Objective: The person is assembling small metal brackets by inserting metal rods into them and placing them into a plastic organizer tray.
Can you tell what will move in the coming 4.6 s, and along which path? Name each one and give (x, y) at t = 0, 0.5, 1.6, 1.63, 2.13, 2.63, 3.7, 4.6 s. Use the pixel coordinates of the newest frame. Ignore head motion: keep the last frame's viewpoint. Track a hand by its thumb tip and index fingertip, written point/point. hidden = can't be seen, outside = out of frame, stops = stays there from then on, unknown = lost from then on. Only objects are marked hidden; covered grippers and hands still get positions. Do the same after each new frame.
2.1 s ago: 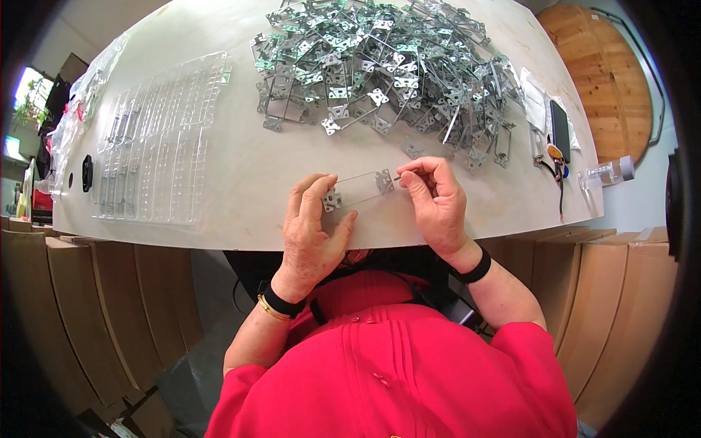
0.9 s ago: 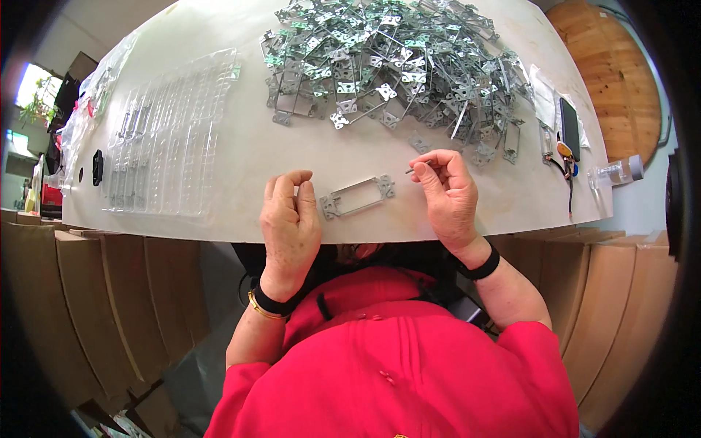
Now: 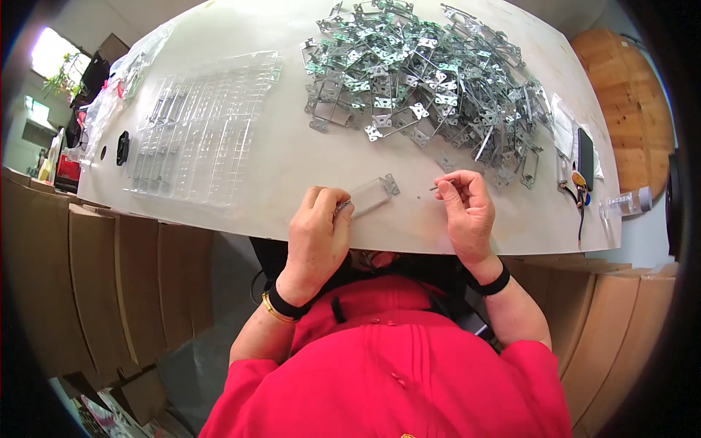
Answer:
rectangular metal bracket: (365, 198) (362, 190) (168, 104) (170, 101) (189, 99) (196, 100) (187, 107) (167, 110)
thin metal rod: (435, 188) (438, 186) (444, 183) (443, 183) (447, 187) (448, 189) (444, 183) (447, 182)
left hand: (347, 207)/(345, 199) (348, 190)/(342, 191) (157, 111)/(158, 110) (159, 109)/(161, 108) (179, 101)/(177, 101) (184, 105)/(183, 105) (167, 106)/(167, 106) (342, 202)/(335, 198)
right hand: (441, 184)/(445, 180) (444, 181)/(447, 178) (450, 172)/(453, 172) (450, 172)/(453, 172) (453, 176)/(456, 175) (453, 177)/(457, 176) (449, 174)/(453, 173) (454, 172)/(455, 171)

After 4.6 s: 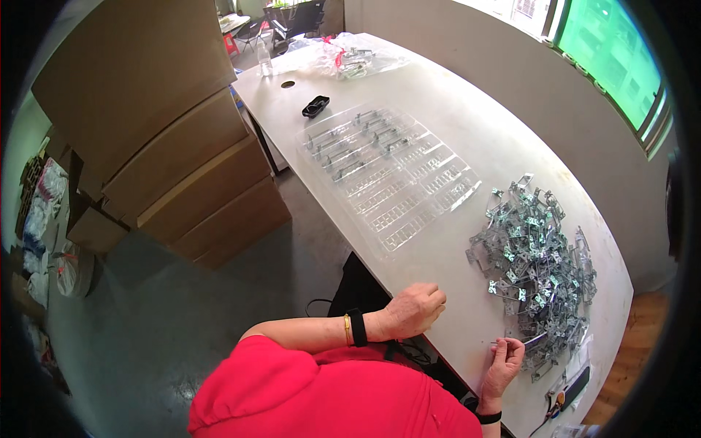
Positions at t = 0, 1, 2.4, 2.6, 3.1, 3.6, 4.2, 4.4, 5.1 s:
thin metal rod: (494, 344) (492, 354) (491, 353) (491, 351) (493, 348) (492, 350) (485, 365) stops
left hand: (440, 308)/(439, 303) (448, 315)/(433, 315) (446, 313)/(431, 314) (447, 311)/(430, 313) (452, 306)/(436, 307) (455, 306)/(444, 306) (441, 304)/(437, 296) (451, 296)/(448, 283) (466, 252)/(464, 234)
right hand: (502, 341)/(504, 341) (502, 352)/(504, 351) (499, 354)/(501, 350) (499, 350)/(501, 348) (501, 346)/(502, 343) (502, 348)/(503, 347) (492, 365)/(495, 363) (490, 368)/(493, 364) (487, 371)/(491, 367)

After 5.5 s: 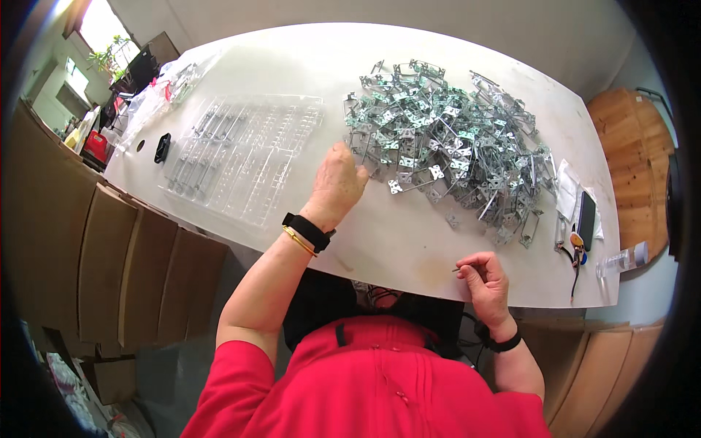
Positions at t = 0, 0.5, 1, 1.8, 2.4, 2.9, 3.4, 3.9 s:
rectangular metal bracket: (360, 160) (364, 191) (393, 234) (392, 239) (392, 242) (390, 244) (402, 240) (392, 249)
left hand: (358, 169)/(345, 158) (369, 192)/(361, 168) (378, 252)/(381, 226) (371, 254)/(377, 226) (367, 242)/(367, 219) (407, 260)/(421, 238) (402, 245)/(404, 239) (364, 250)/(357, 246)

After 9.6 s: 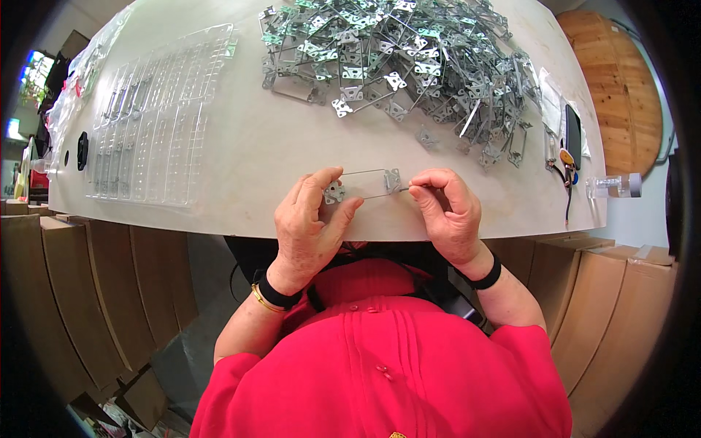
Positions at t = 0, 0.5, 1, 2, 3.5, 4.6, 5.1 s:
rectangular metal bracket: (364, 186) (363, 186) (364, 186) (368, 185) (363, 175) (378, 203) (383, 205)
thin metal rod: (405, 189) (404, 190) (404, 190) (405, 193) (395, 206) hidden (421, 174)
left hand: (354, 200)/(339, 170) (353, 200)/(338, 170) (353, 201)/(338, 171) (352, 199)/(342, 169) (372, 188)/(342, 147) (377, 215)/(381, 181) (379, 218)/(387, 181)
right hand: (413, 189)/(417, 180) (411, 190)/(417, 180) (413, 192)/(414, 180) (411, 192)/(422, 185) (395, 215)/(402, 206) (417, 178)/(421, 168) (412, 178)/(417, 170)

